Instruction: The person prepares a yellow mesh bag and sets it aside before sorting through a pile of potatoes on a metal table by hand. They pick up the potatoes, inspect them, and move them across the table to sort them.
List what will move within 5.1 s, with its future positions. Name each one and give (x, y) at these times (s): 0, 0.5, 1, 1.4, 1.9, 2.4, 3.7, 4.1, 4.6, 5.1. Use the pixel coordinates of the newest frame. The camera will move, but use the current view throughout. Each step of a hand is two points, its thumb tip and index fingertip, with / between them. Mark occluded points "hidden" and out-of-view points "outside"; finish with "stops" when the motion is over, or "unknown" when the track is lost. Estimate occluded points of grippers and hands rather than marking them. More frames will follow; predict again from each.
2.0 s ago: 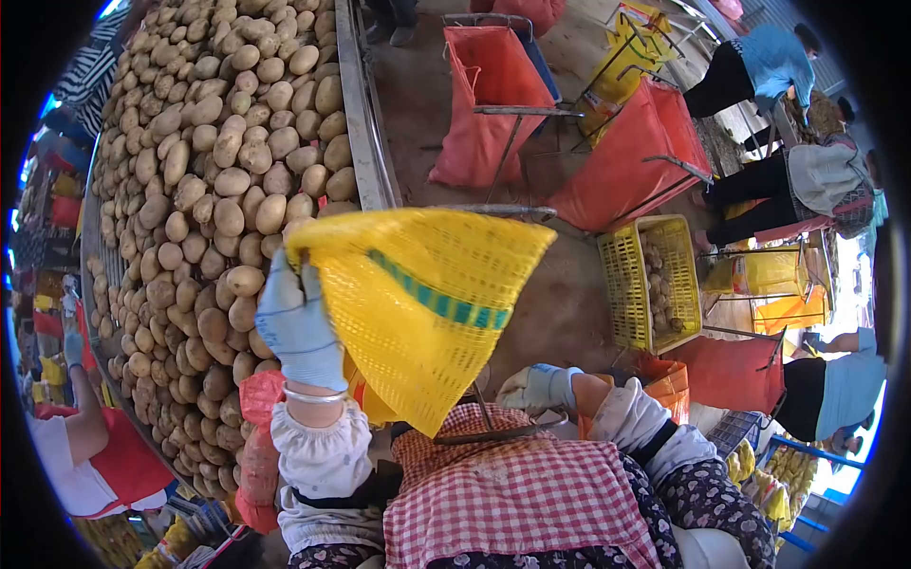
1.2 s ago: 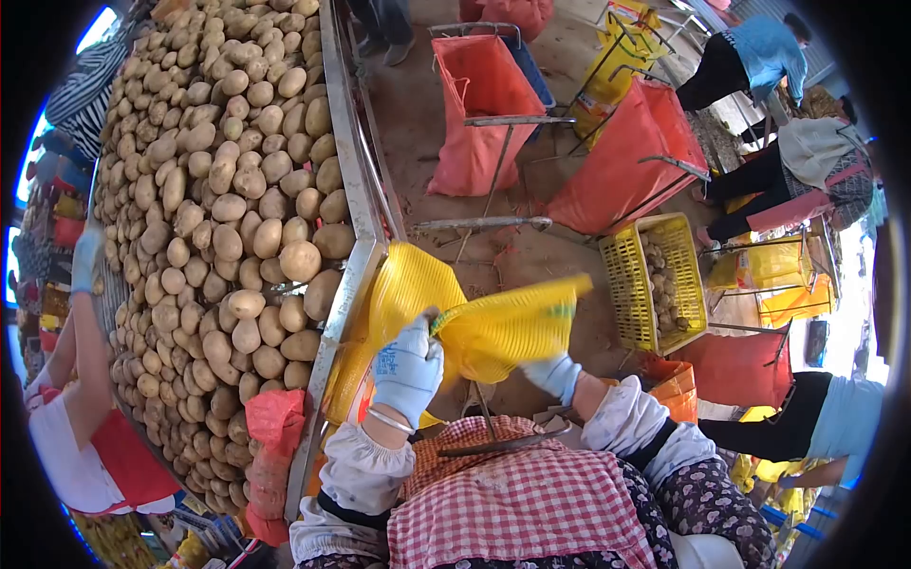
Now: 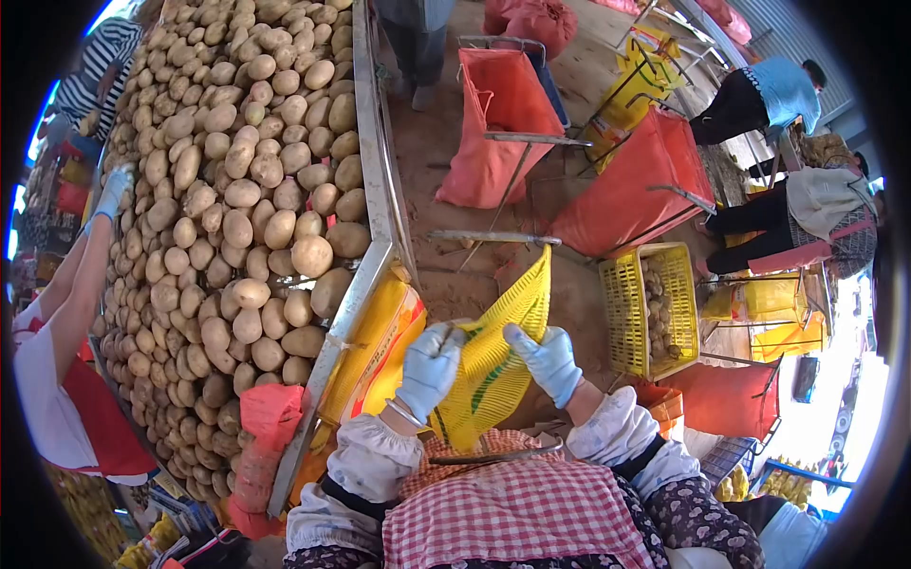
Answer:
yellow mesh bag with green stripe: (495, 358) (499, 344) (500, 350) (495, 310) (500, 282) (514, 280) (480, 336) (470, 357) stops
left hand: (461, 334)/(463, 324) (491, 350)/(489, 344) (453, 343)/(452, 314) (435, 269)/(430, 273) (410, 240)/(418, 239) (422, 272)/(434, 265) (469, 445)/(475, 396) (447, 444)/(453, 412) (441, 434)/(443, 412) (445, 432)/(432, 415)
right hand: (507, 329)/(502, 332) (523, 339)/(511, 316) (531, 327)/(532, 317) (540, 293)/(537, 294) (536, 266)/(533, 270) (552, 239)/(556, 248) (508, 438)/(498, 392) (521, 443)/(521, 398) (524, 428)/(528, 398) (519, 423)/(528, 404)

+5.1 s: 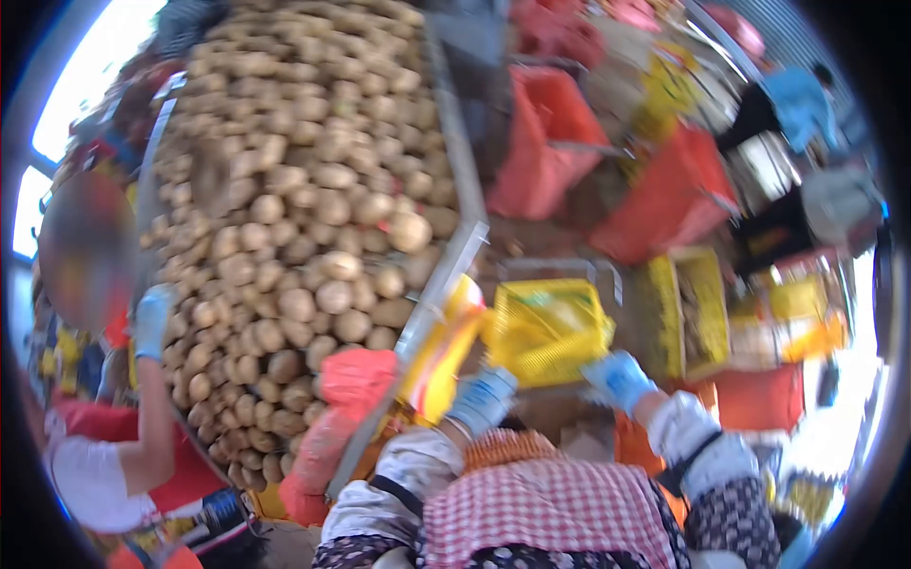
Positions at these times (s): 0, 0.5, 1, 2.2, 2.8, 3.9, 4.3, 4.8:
yellow mesh bag with green stripe: (548, 331) (549, 335) (544, 331) (501, 270) stops
left hand: (518, 405)/(505, 390) (515, 399)/(516, 381) (454, 429)/(461, 414) (226, 403)/(199, 384) (213, 313)/(187, 304) (209, 471)/(202, 464) (267, 469)/(247, 453) (254, 430)/(223, 419)
right hand: (583, 397)/(591, 379) (585, 402)/(587, 376) (581, 386)/(580, 361) (276, 331)/(257, 294) (256, 321)/(250, 284) (273, 432)/(272, 420) (294, 448)/(283, 439) (275, 368)/(254, 335)

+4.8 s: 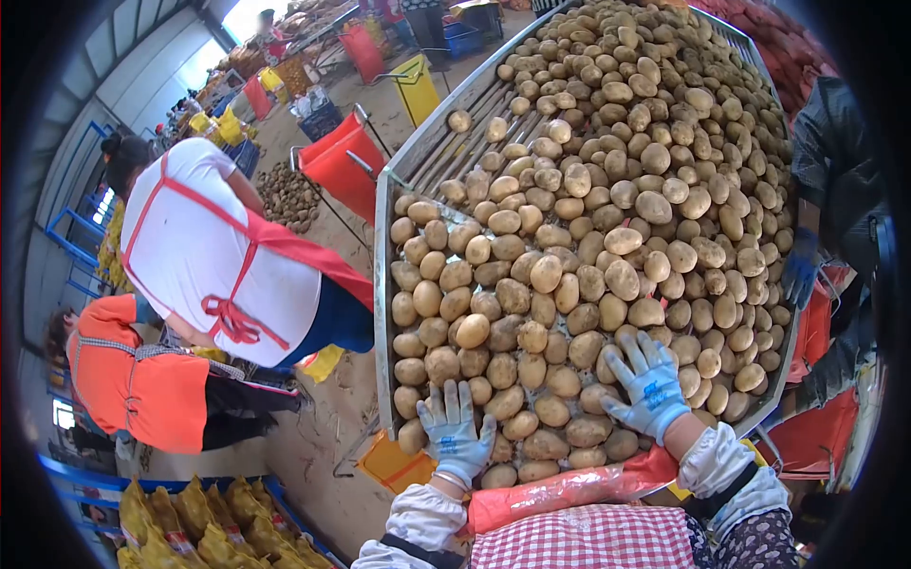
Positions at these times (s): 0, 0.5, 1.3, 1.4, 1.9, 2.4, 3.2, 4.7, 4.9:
large brown potato: hidden hidden hidden hidden hidden hidden hidden (512, 328) (536, 340)
left hand: (492, 418)/(463, 383) (488, 420)/(462, 387) (486, 411)/(455, 381) (482, 409)/(454, 382) (527, 406)/(508, 369) (499, 458)/(492, 415) (479, 449)/(465, 425) (480, 418)/(457, 382) (506, 387)/(472, 345)
right hand: (606, 400)/(611, 357) (601, 413)/(597, 378) (597, 410)/(593, 375) (602, 412)/(598, 377) (783, 412)/(786, 400) (632, 420)/(629, 401) (541, 464)/(524, 425) (497, 327)/(513, 315) (555, 301)/(515, 328)

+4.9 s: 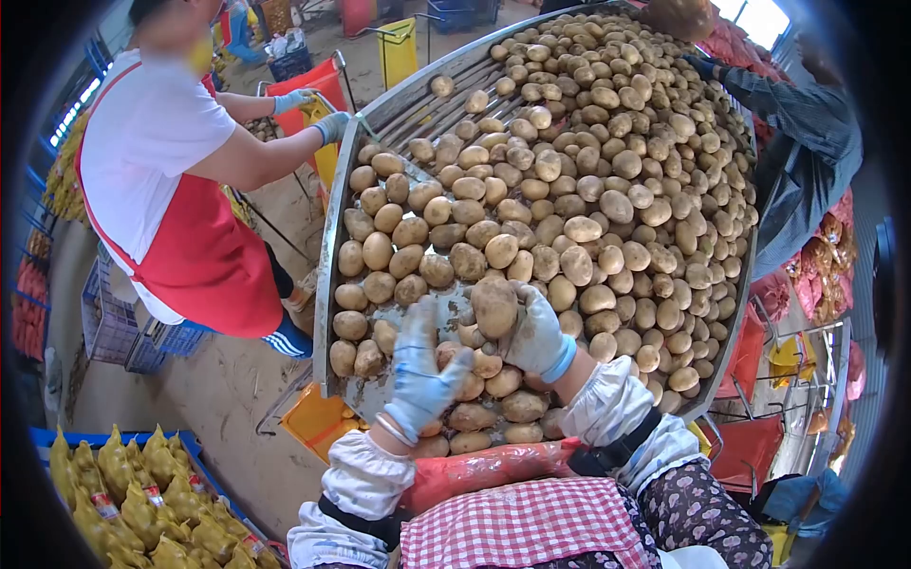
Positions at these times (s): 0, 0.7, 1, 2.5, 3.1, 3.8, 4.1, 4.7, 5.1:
large brown potato: (494, 306) (547, 350) (542, 344) (636, 375) (711, 422) (720, 415) (705, 408) (674, 386) (669, 385)
left hand: (456, 350)/(428, 301) (539, 312)/(543, 306) (541, 318)/(553, 318) (486, 349)/(483, 315) (505, 351)/(498, 317) (557, 365)/(560, 325) (717, 424)/(722, 365) (692, 389)/(679, 360) (665, 366)/(659, 366)
right hand: (518, 270)/(474, 290) (560, 319)/(531, 318) (564, 311)/(524, 317) (623, 389)/(635, 349) (728, 419)/(709, 393) (731, 409)/(718, 394) (720, 399)/(700, 395) (680, 370)/(663, 373) (670, 383)/(667, 363)

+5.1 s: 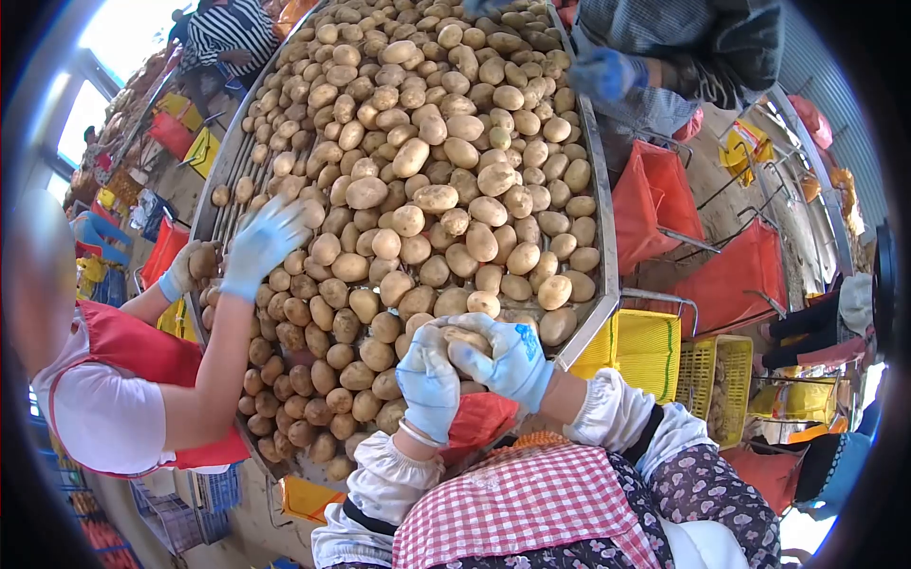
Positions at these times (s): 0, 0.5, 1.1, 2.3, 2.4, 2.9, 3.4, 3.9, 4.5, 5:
large brown potato: (467, 346) (458, 346) (462, 360) (458, 379) (458, 374) (435, 396) (433, 390) (425, 385) (482, 356) hidden
left hand: (430, 338)/(453, 327) (444, 337)/(441, 315) (435, 358)/(445, 350) (422, 365)/(449, 348) (473, 373)/(456, 348) (385, 378)/(425, 378) (406, 394)/(419, 373) (422, 387)/(412, 366) (344, 396)/(337, 372) (341, 424)/(304, 399)
right hand: (457, 348)/(451, 324) (457, 370)/(456, 311) (476, 380)/(458, 331) (467, 405)/(463, 352) (472, 397)/(467, 349) (450, 423)/(432, 363) (427, 374)/(417, 363) (439, 365)/(431, 358) (493, 319)/(456, 351) (643, 318)/(646, 304)

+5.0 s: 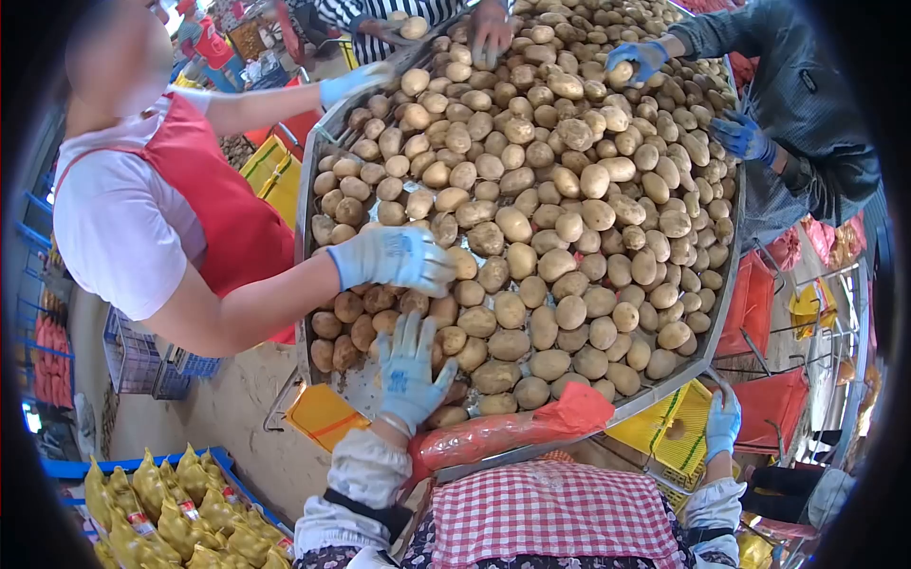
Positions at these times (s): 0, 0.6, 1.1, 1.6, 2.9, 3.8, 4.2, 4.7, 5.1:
left hand: (446, 361)/(420, 318) (403, 390)/(388, 352) (351, 349)/(342, 320) (379, 373)/(368, 334) (394, 374)/(384, 331) (395, 414)/(395, 377) (396, 429)/(383, 389) (375, 416)/(359, 377) (455, 370)/(450, 333)
right hand: (713, 392)/(719, 383) (458, 384)/(438, 337) (455, 371)/(447, 329) (428, 396)/(416, 352) (472, 324)/(474, 286) (486, 372)/(475, 321) (500, 385)/(490, 346) (574, 337)/(586, 313) (587, 351)/(599, 340)

